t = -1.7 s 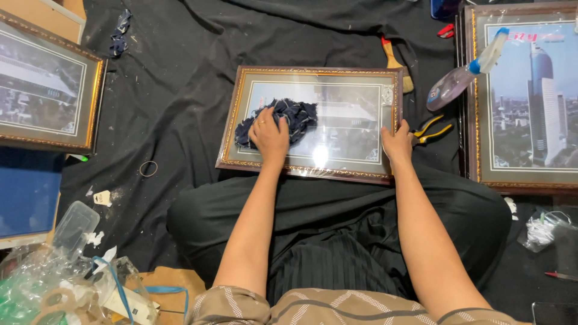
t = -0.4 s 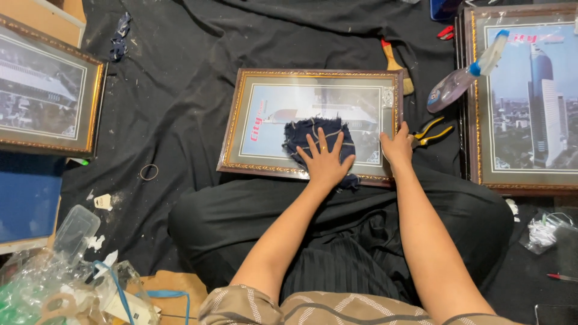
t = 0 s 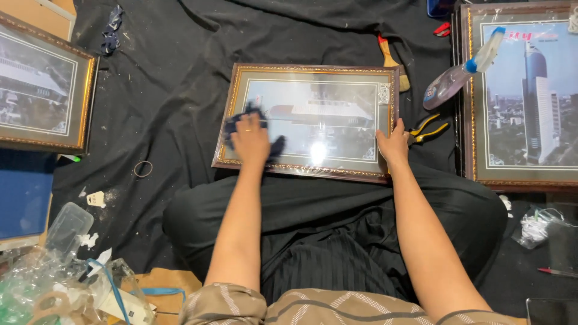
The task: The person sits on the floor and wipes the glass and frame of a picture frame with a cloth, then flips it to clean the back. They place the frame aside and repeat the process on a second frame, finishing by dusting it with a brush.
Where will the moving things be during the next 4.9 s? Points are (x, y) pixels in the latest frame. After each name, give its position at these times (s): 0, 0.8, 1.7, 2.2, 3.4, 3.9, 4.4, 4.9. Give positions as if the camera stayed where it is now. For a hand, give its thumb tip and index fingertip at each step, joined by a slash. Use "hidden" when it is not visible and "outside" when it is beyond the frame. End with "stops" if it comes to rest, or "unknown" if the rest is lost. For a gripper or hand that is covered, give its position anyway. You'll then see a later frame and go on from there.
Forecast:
dark blue wiping cloth: (251, 131) (344, 136) (294, 128) (302, 123) (343, 116) (236, 105) (362, 97) (240, 79)
left hand: (265, 129)/(257, 115) (364, 162)/(367, 143) (314, 138)/(308, 134) (309, 136)/(309, 126) (358, 143)/(358, 126) (250, 113)/(242, 105) (377, 126)/(379, 111) (261, 91)/(244, 79)

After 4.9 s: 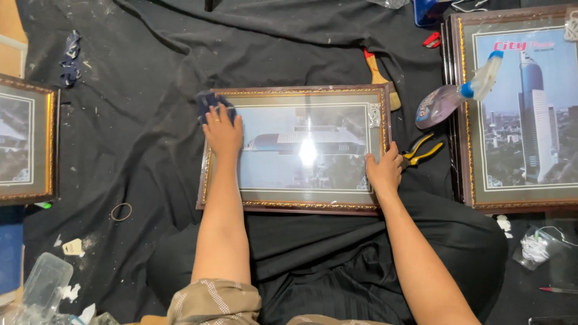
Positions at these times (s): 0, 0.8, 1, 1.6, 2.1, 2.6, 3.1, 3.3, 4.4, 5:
gold-trimmed picture frame with city tower print: (298, 146) (298, 146) (297, 147) (297, 147) (299, 146) (297, 150) (296, 155) (298, 152) (298, 157) (300, 163)
dark blue wiping cloth: (215, 106) (221, 90) (247, 90) (355, 82) (381, 140) (309, 167) (217, 165) (284, 161) (354, 157) (354, 174)
left hand: (240, 117)/(221, 105) (243, 97)/(234, 86) (274, 98)/(268, 86) (378, 101)/(376, 87) (390, 173)/(398, 159) (312, 194)/(319, 182) (245, 167)/(236, 158) (311, 172)/(305, 159) (278, 204)/(287, 184) (287, 206)/(293, 199)
right hand: (369, 156)/(394, 144) (371, 156)/(395, 145) (370, 157)/(395, 145) (376, 153)/(392, 145) (422, 148)/(402, 149) (412, 148)/(391, 148) (406, 148)/(392, 147) (401, 146)/(396, 146) (343, 178)/(340, 166) (363, 206)/(354, 190)

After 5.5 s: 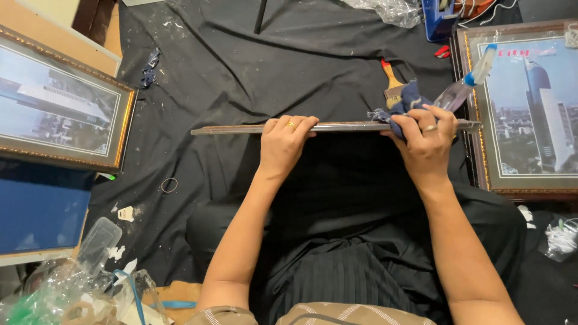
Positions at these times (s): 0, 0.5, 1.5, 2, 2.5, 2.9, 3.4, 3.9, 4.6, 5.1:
gold-trimmed picture frame with city tower print: (334, 127) (336, 112) (334, 104) (320, 100) (332, 105) (339, 109) (334, 109) (337, 106) (329, 109) (332, 99)
dark blue wiping cloth: (402, 107) (311, 89) (303, 66) (329, 69) (287, 79) (254, 87) (416, 73) (262, 75) (390, 73) (465, 62)
left hand: (316, 128)/(313, 121) (299, 109)/(289, 91) (220, 87)/(223, 86) (217, 76)/(204, 84) (205, 90)/(208, 96) (198, 101)/(207, 99) (192, 99)/(203, 98) (189, 94)/(204, 91) (196, 96)/(190, 88) (361, 84)/(348, 76)
right hand: (385, 129)/(396, 119) (305, 102)/(299, 97) (278, 87)/(286, 74) (332, 80)/(338, 74) (209, 92)/(217, 95) (251, 101)/(254, 94) (419, 86)/(432, 72) (245, 89)/(248, 88) (380, 88)/(383, 81) (498, 73)/(502, 59)

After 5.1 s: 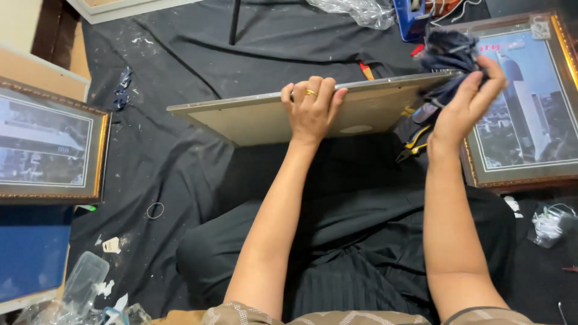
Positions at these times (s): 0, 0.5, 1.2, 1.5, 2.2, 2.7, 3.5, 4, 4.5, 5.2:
dark blue wiping cloth: (446, 65) (395, 127) (387, 136) (408, 120) (401, 127) (407, 114) (416, 81) (415, 85) (376, 91) (330, 98)
left hand: (344, 93)/(330, 86) (342, 88)/(328, 78) (339, 86)/(326, 76) (341, 86)/(327, 78) (343, 92)/(329, 82) (343, 94)/(328, 83) (346, 104)/(330, 73) (346, 102)/(331, 80) (350, 111)/(331, 81) (326, 99)/(328, 82)
right hand: (479, 74)/(482, 60) (416, 109)/(410, 104) (404, 123)/(402, 121) (434, 93)/(433, 88) (424, 113)/(420, 110) (431, 106)/(442, 94) (408, 86)/(403, 73) (372, 89)/(377, 73) unknown

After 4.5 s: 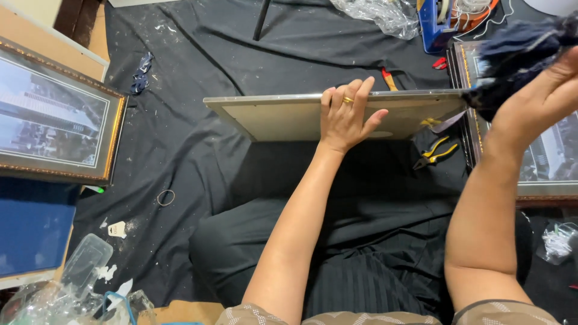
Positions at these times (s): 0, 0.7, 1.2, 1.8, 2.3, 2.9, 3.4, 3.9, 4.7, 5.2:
gold-trimmed picture frame with city tower print: (343, 115) (344, 115) (348, 115) (332, 113) (338, 115) (343, 113) (329, 109) (337, 114) (351, 121) (345, 120)
dark blue wiping cloth: (414, 94) (366, 97) (253, 105) (209, 112) (245, 133) (259, 144) (237, 120) (256, 141) (259, 144) (235, 128)
left hand: (385, 112)/(369, 81) (362, 98)/(367, 82) (233, 107)/(235, 83) (178, 106)/(184, 92) (226, 129)/(228, 122) (244, 140)/(240, 135) (217, 119)/(221, 115) (230, 132)/(234, 129) (243, 138)/(244, 131) (216, 126)/(221, 119)

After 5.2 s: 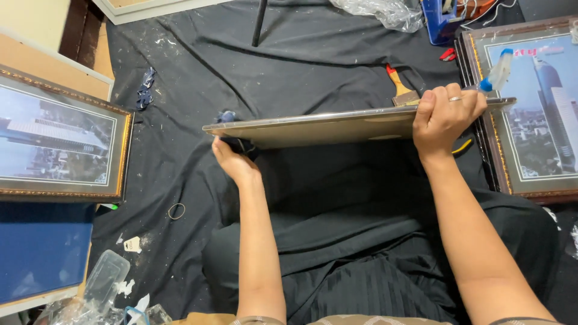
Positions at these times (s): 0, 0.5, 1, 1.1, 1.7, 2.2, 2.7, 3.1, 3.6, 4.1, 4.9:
gold-trimmed picture frame with city tower print: (348, 126) (353, 129) (351, 168) (355, 173) (334, 144) (329, 143) (325, 146) (328, 146) (325, 149) (328, 147) (320, 143)
dark blue wiping cloth: (237, 140) (281, 158) (334, 207) (340, 222) (321, 194) (326, 227) (348, 157) (348, 151) (283, 167) (325, 125) (245, 160)
left hand: (218, 140)/(222, 132) (273, 157)/(271, 155) (328, 203)/(324, 184) (321, 211)/(330, 200) (309, 174)/(311, 175) (333, 196)/(332, 206) (355, 181)/(350, 161) (259, 174)/(245, 168) (255, 168)/(243, 171) (245, 164)/(252, 170) (221, 152)/(244, 160)
right hand: (434, 95)/(431, 107) (438, 102)/(435, 113) (412, 191)/(409, 173) (416, 207)/(411, 187) (387, 179)/(370, 166) (376, 192)/(360, 167) (371, 173)/(370, 166) (334, 167)/(346, 149) (298, 182)/(284, 172) (332, 135)/(327, 129) (253, 176)/(244, 172)

